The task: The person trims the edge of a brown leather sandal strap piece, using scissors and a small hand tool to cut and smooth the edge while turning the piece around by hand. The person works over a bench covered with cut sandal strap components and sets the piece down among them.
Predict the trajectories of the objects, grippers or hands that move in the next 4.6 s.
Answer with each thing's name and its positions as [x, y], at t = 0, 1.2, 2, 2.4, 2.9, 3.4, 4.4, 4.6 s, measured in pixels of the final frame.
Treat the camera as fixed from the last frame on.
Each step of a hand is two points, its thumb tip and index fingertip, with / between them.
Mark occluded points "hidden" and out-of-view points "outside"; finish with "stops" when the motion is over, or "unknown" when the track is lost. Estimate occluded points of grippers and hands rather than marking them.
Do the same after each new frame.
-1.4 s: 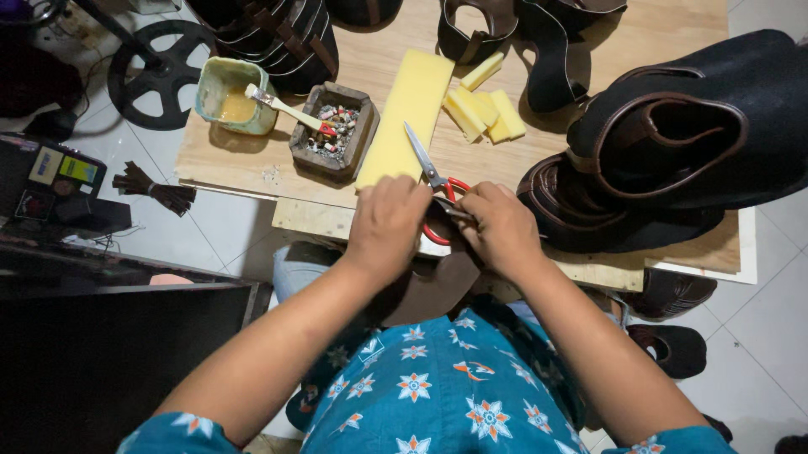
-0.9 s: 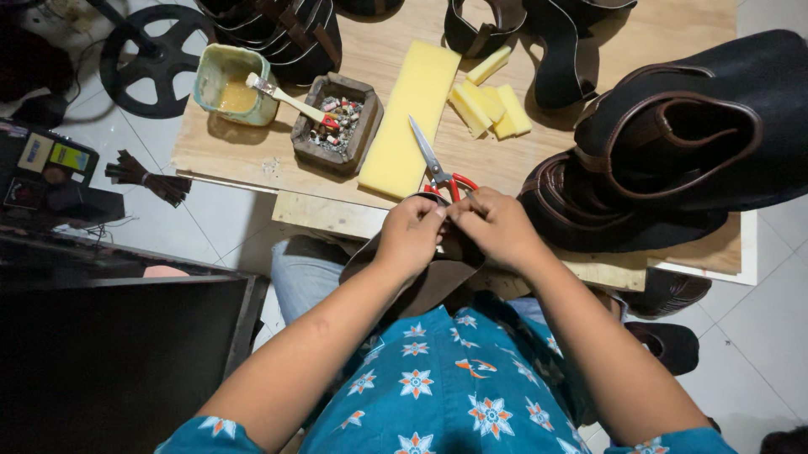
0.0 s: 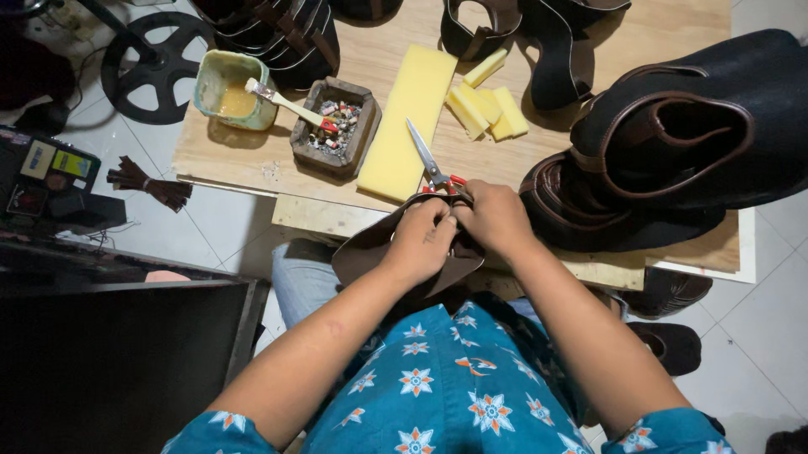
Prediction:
brown and black leather shoe upper: [379, 247] [441, 253] [457, 91] [342, 72] [352, 121] [426, 90] [410, 208] [395, 293]
thin metal hand tool: hidden hidden [434, 272] hidden hidden hidden hidden [483, 198]
left hand: [452, 219]/[445, 222] [440, 226]/[440, 187] [427, 205]/[425, 184] [339, 174]/[333, 169] [362, 207]/[371, 248] [381, 193]/[378, 167] [428, 241]/[441, 209] [439, 252]/[446, 236]
right hand: [456, 206]/[464, 197] [447, 206]/[461, 191] [449, 192]/[446, 193] [520, 293]/[499, 268] unknown

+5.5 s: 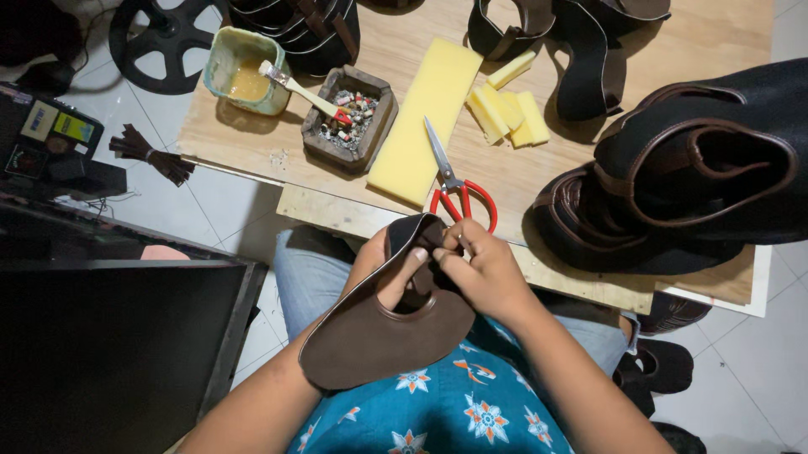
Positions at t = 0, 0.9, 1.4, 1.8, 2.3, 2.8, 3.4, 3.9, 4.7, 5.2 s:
brown and black leather shoe upper: [388, 323] [384, 318] [386, 323] [381, 323] [386, 320] [374, 317] [379, 326] [385, 322] [363, 273] [367, 263]
thin metal hand tool: [462, 247] [439, 248] [437, 249] hidden hidden hidden [464, 240] hidden hidden hidden
left hand: [420, 255]/[429, 237] [407, 230]/[439, 237] [426, 271]/[442, 259] [416, 253]/[433, 259] [405, 244]/[426, 244] [427, 266]/[439, 249] [432, 281]/[432, 259] [422, 264]/[409, 242] [430, 249]/[428, 252] [432, 251]/[427, 252]
right hand: [436, 255]/[447, 248] [433, 254]/[448, 243] [433, 250]/[444, 241] [433, 259]/[449, 259] [436, 259]/[459, 242] [435, 254]/[443, 239] [437, 262]/[444, 258] [429, 267]/[440, 266] [445, 257]/[452, 249] [451, 259]/[437, 241]

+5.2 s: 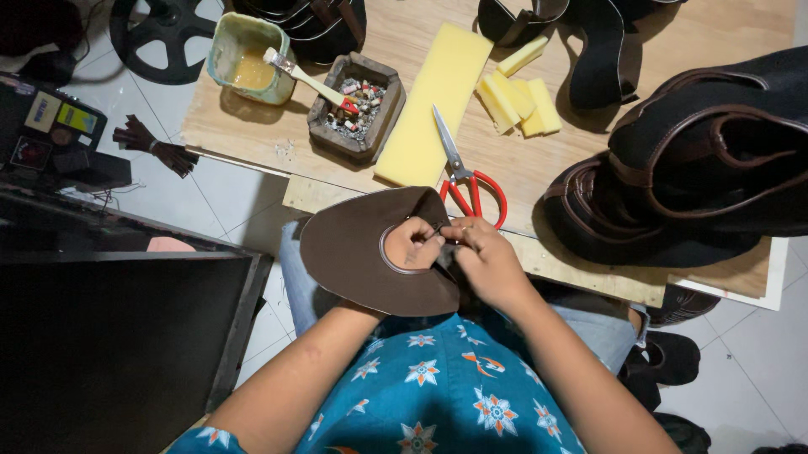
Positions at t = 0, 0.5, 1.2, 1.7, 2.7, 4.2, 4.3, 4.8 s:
brown and black leather shoe upper: [374, 255] [383, 263] [392, 313] [349, 278] [360, 277] [381, 314] [383, 294] [397, 320]
thin metal hand tool: hidden [452, 225] [470, 226] [529, 224] [510, 230] [481, 242] [490, 243] [484, 249]
left hand: [439, 243]/[434, 244] [441, 247]/[432, 248] [426, 246]/[442, 243] [406, 242]/[405, 233] [436, 260]/[446, 254] [443, 276]/[455, 268] [445, 270]/[456, 260] [434, 278]/[442, 250]
right hand: [458, 251]/[444, 233] [449, 233]/[455, 215] [451, 236]/[452, 224] [550, 219]/[527, 216] [513, 224]/[501, 227] [457, 256]/[461, 257] [465, 250]/[461, 250] [451, 277]/[454, 252]

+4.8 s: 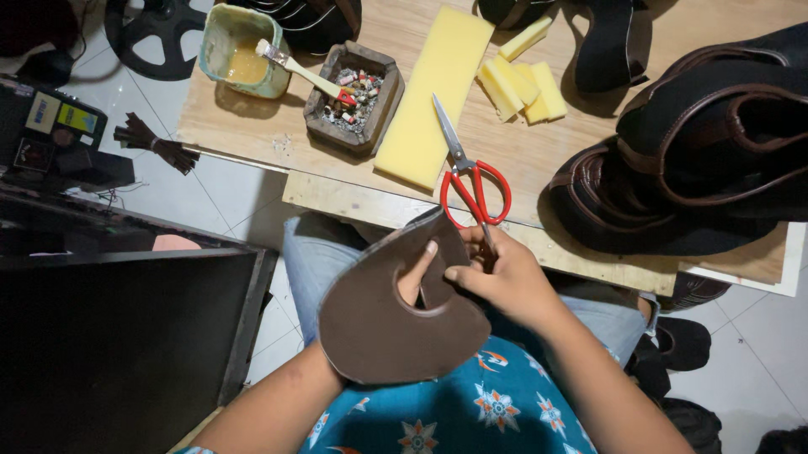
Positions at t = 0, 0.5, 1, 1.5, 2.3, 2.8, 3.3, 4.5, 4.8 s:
brown and black leather shoe upper: [401, 315] [401, 324] [401, 321] [329, 275] [333, 286] [337, 288] [358, 302] [370, 318] [394, 315]
thin metal hand tool: [489, 241] [497, 241] [479, 243] [527, 274] [529, 312] [523, 298] [534, 272] [543, 289] [625, 251]
left hand: [438, 272]/[446, 243] [425, 237]/[433, 232] [423, 237]/[423, 211] [408, 212]/[422, 229] [416, 227]/[434, 235] [411, 212]/[429, 220] [415, 211]/[444, 232] [441, 243]/[464, 257] [428, 229]/[444, 230]
right hand: [455, 271]/[459, 244] [464, 261]/[468, 247] [455, 256]/[465, 248] [542, 247]/[513, 240] [487, 300]/[484, 293] [501, 292]/[490, 296] [511, 265]/[491, 275] [520, 267]/[506, 272] [598, 221]/[561, 227]

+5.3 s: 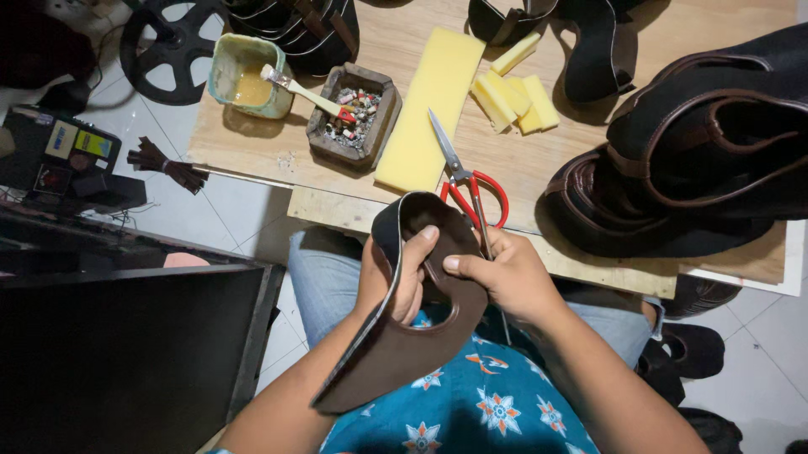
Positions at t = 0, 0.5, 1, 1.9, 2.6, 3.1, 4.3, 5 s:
brown and black leather shoe upper: [404, 322] [406, 315] [407, 309] [397, 314] [395, 301] [381, 287] [444, 133] [445, 212]
thin metal hand tool: [492, 267] [486, 262] [498, 240] [487, 250] [483, 247] [479, 225] [504, 284] [514, 201]
left hand: [431, 233]/[431, 216] [433, 238]/[441, 229] [418, 234]/[408, 212] [434, 242]/[435, 229] [446, 261]/[446, 239] [440, 265]/[446, 248] [429, 240]/[432, 223] [430, 255]/[433, 240]
right hand: [450, 264]/[445, 247] [451, 256]/[443, 247] [468, 256]/[466, 246] [449, 257]/[460, 248] [452, 246]/[452, 239] [456, 239]/[451, 238] [500, 196]/[490, 199] [489, 195]/[490, 193]

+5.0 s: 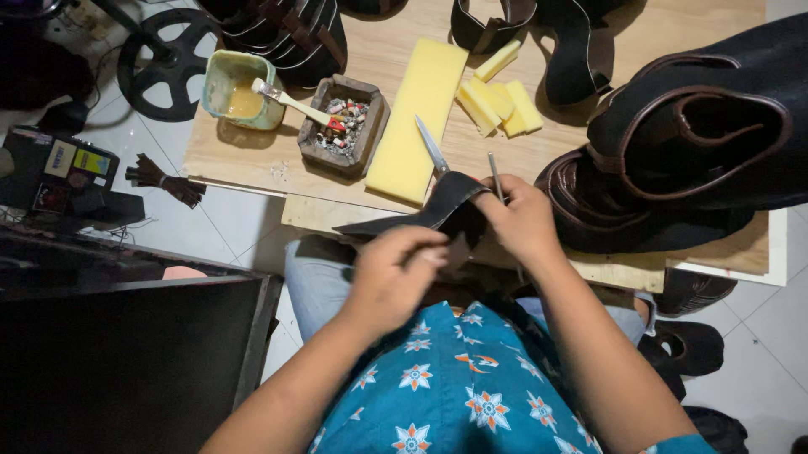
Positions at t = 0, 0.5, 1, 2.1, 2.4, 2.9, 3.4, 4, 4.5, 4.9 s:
brown and black leather shoe upper: [436, 214] [400, 228] [399, 223] [401, 223] [400, 223] [401, 222] [404, 222] [430, 232] stops
thin metal hand tool: [502, 202] [482, 241] [477, 229] [500, 252] [510, 245] [504, 253] [509, 246] [520, 237] [508, 246] [497, 256]
left hand: [422, 256]/[425, 241] [446, 242]/[436, 234] [445, 229]/[448, 228] [446, 225]/[438, 230] [450, 227]/[439, 230] [450, 227]/[447, 229] [455, 235]/[456, 231] [451, 231]/[457, 224] [450, 234]/[457, 225] [453, 236]/[448, 231]
right hand: [478, 196]/[479, 195] [458, 231]/[451, 229] [456, 233]/[452, 226] [489, 252]/[490, 244] [503, 243]/[497, 236] [492, 253]/[488, 243] [491, 239]/[488, 234] [505, 233]/[503, 232] [494, 244]/[493, 242] [485, 251]/[487, 246]

